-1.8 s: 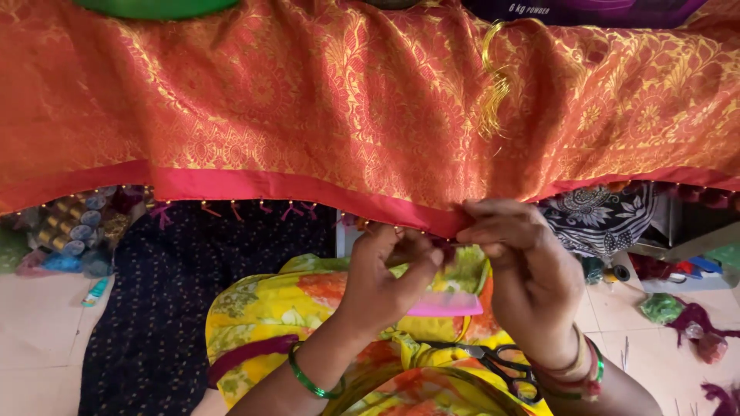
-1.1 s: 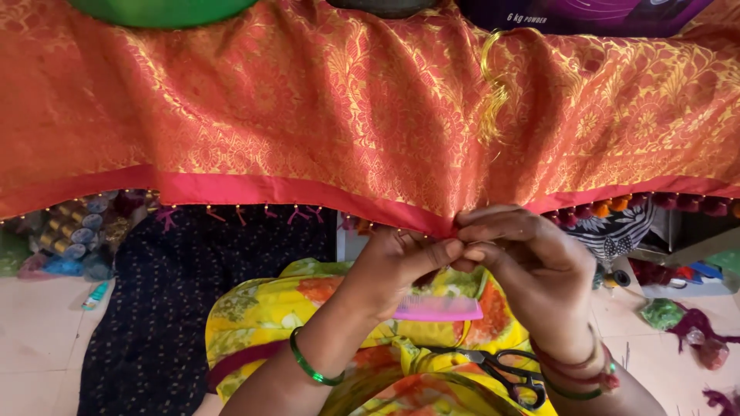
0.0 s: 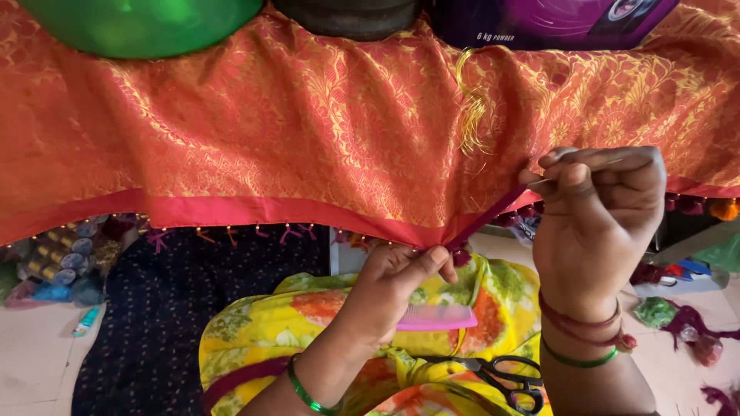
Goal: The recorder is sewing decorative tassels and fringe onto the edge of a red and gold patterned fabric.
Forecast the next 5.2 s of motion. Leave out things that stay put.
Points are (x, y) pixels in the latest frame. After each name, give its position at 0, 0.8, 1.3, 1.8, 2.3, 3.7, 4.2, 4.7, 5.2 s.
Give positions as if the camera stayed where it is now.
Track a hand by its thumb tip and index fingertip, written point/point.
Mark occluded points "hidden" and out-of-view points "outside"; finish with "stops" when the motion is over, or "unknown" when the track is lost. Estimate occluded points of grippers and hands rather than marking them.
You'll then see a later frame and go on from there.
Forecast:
pink comb: (428, 318) (428, 318) (428, 318) (428, 318) (398, 319) (514, 317) (490, 264) (486, 247) (472, 329)
maroon thread bundle with needle: (486, 217) (443, 286) (423, 270) (418, 277) (402, 253) (395, 255) (400, 249) (401, 269) (403, 266)
red and gold patterned fabric: (376, 136) (375, 132) (380, 127) (374, 127) (376, 155) (352, 120) (354, 120) (362, 117) (362, 125)
left hand: (440, 252)/(451, 266) (421, 267)/(432, 259) (416, 269)/(429, 259) (428, 245)/(438, 251) (413, 231)/(420, 230) (402, 227)/(413, 235) stops
right hand: (579, 162)/(589, 172) (516, 292)/(508, 286) (440, 248)/(430, 245) (432, 262)/(420, 272) (422, 337)/(405, 309) (524, 315)/(502, 321) (493, 289)/(462, 278) (478, 273)/(450, 266) (467, 339)/(447, 340)

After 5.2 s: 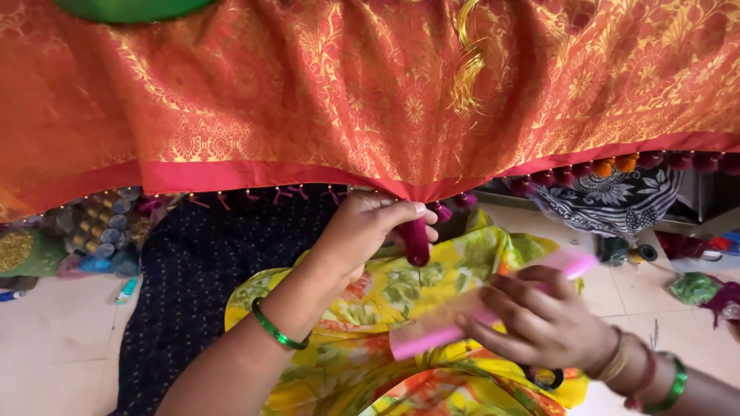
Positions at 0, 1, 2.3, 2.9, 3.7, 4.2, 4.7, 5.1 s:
pink comb: (486, 307) (426, 332) stops
red and gold patterned fabric: (370, 95) (371, 99) (346, 104) stops
left hand: (415, 207)/(427, 213) (426, 223)/(433, 233) (425, 231)/(430, 228) (421, 227)/(433, 229) (418, 221)/(433, 222) (415, 219)/(429, 219) stops
right hand: (481, 318)/(458, 318) (434, 239)/(422, 246) (499, 194)/(486, 179) (439, 293)/(423, 286) (450, 259)/(446, 246) (425, 270)/(442, 247) (434, 276)/(426, 263) (438, 272)/(437, 265)

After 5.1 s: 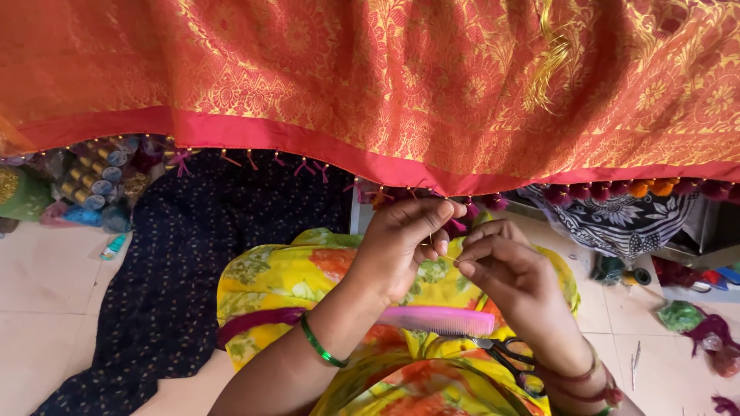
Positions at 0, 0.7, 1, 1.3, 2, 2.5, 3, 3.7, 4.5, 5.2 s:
maroon thread bundle with needle: (453, 226) hidden hidden hidden hidden hidden hidden (433, 227) (450, 216) (447, 212)
single gold thread strand: (444, 254) (453, 207) hidden hidden hidden hidden hidden hidden hidden hidden
red and gold patterned fabric: (393, 83) (377, 74) (375, 64) (357, 63) (373, 60) (366, 48) (400, 69) (388, 56) (416, 70) (414, 70)
left hand: (443, 210)/(455, 213) (443, 218)/(448, 217) (436, 212)/(443, 204) (425, 214)/(424, 201) (430, 218)/(432, 208) (420, 215)/(422, 204) (440, 220)/(441, 211) (431, 213)/(425, 207) (446, 215)/(439, 207) (437, 208)/(430, 201)
right hand: (463, 268)/(463, 261) (465, 211)/(444, 195) (439, 209)/(412, 192) (436, 188)/(426, 180) (476, 234)/(461, 224) (424, 186)/(411, 179) (477, 223)/(471, 212) (443, 214)/(421, 194) (466, 207)/(457, 206) (460, 205)/(456, 205)

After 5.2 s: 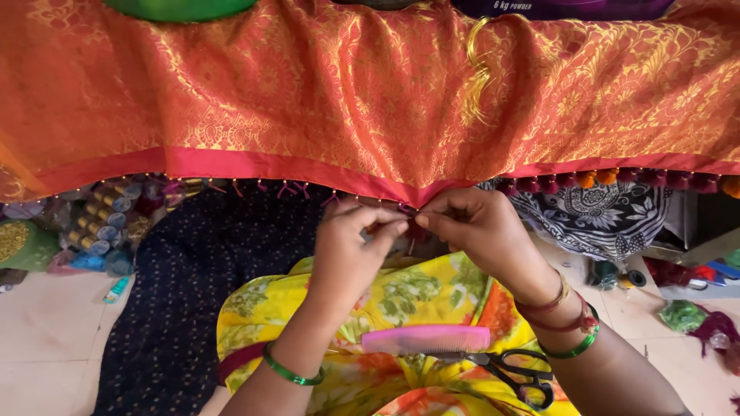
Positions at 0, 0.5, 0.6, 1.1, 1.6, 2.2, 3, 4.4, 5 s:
left hand: (403, 225)/(397, 219) (419, 239)/(413, 236) (422, 241)/(418, 235) (414, 236)/(413, 234) (408, 237)/(406, 236) (420, 253)/(420, 246) (399, 231)/(394, 223) (405, 232)/(405, 229) (414, 237)/(409, 234)
right hand: (425, 221)/(423, 222) (423, 222)/(427, 218) (428, 227)/(432, 220) (437, 232)/(424, 218) (429, 235)/(418, 219) (431, 221)/(431, 215) (437, 230)/(432, 220) (424, 224)/(423, 205) (439, 236)/(429, 222)

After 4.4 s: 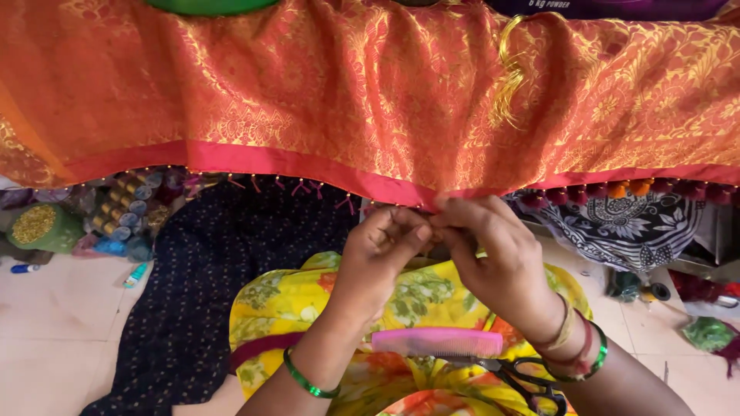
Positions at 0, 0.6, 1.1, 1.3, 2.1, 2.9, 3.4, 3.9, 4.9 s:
black-handled scissors: (506, 371) (506, 371) (506, 371) (506, 371) (506, 371) (495, 377) (502, 346) (512, 298) (526, 249)
maroon thread bundle with needle: hidden hidden (456, 230) (451, 230) (428, 240) (442, 231) (439, 237) (427, 237) (423, 234)
single gold thread strand: hidden hidden (465, 240) (466, 239) (420, 223) hidden hidden (415, 214) hidden
left hand: (426, 232)/(426, 229) (437, 238)/(432, 235) (447, 246)/(440, 240) (446, 246)/(439, 240) (406, 227)/(399, 228) (429, 219)/(421, 220) (421, 206)/(413, 207) (407, 220)/(401, 226) (421, 214)/(430, 216)
right hand: (447, 226)/(448, 206) (462, 239)/(454, 224) (490, 236)/(490, 228) (471, 247)/(471, 227) (453, 243)/(453, 238) (534, 414)/(518, 384) unknown

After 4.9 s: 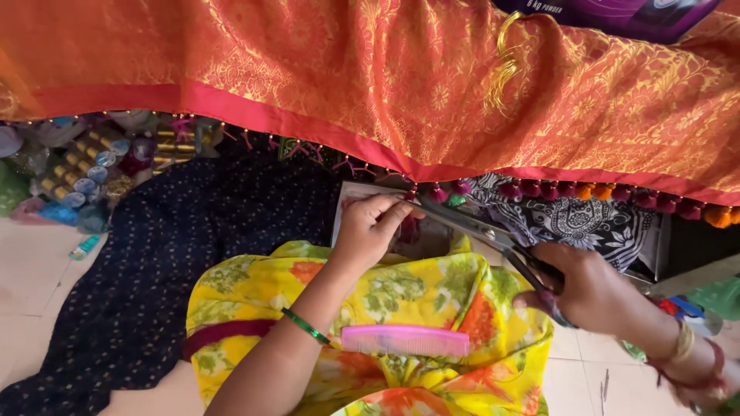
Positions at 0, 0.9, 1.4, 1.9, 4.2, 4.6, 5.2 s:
pink comb: (405, 340) (405, 340) (405, 340) (405, 340) (405, 340) (405, 340) (416, 328)
black-handled scissors: (504, 245) (480, 231) (496, 317) (454, 369) stops
maroon thread bundle with needle: (408, 225) (405, 229) (374, 217) (396, 231) (490, 286) stops
left hand: (408, 206)/(416, 209) (405, 208)/(409, 209) (370, 209)/(379, 210) (392, 212)/(402, 212) outside (352, 407)/(386, 411) (380, 333)/(385, 325)
right hand: (511, 301)/(543, 270) (488, 284)/(509, 247) (509, 355)/(524, 332) (420, 275)/(412, 258) (731, 382)/(723, 383) outside outside

